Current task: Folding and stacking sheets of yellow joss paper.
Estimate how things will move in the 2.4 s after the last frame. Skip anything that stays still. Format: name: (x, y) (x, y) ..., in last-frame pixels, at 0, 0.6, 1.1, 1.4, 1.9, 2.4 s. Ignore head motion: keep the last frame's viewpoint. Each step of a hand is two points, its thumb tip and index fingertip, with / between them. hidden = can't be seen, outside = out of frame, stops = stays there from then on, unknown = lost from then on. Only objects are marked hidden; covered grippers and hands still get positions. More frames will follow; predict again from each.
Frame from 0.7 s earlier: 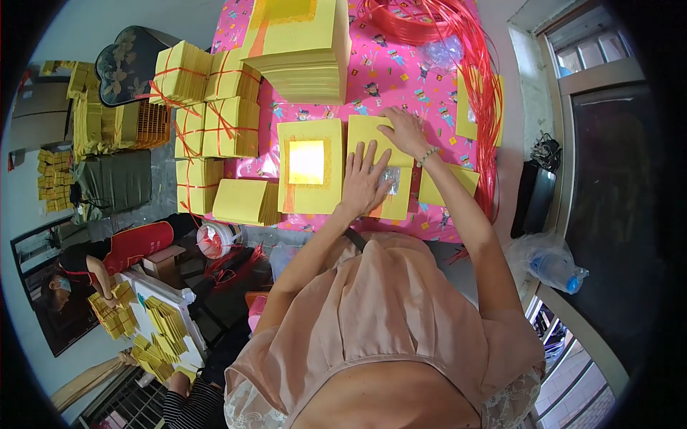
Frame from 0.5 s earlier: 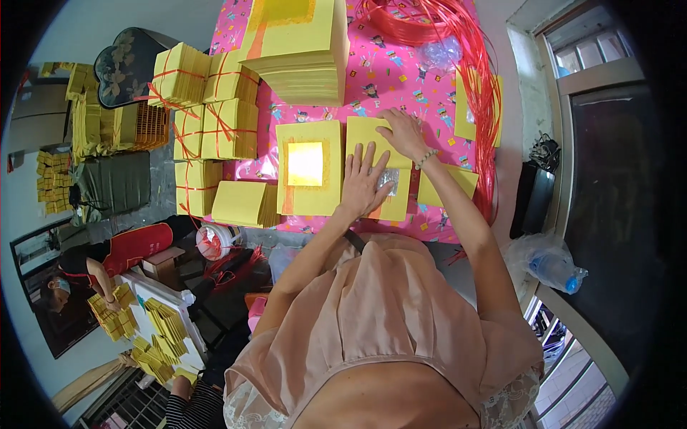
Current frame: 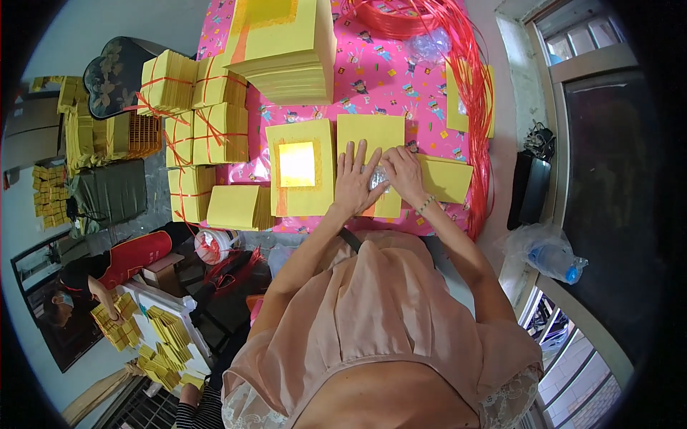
folded yellow joss paper sheet: (371, 139) (371, 139) (369, 131) (388, 132) (439, 179) (435, 172)
right hand: (384, 161)/(387, 159) (382, 163)/(386, 154) (379, 162)/(382, 149) (423, 144)/(432, 136) (459, 189)/(463, 176) (453, 181)/(458, 171)

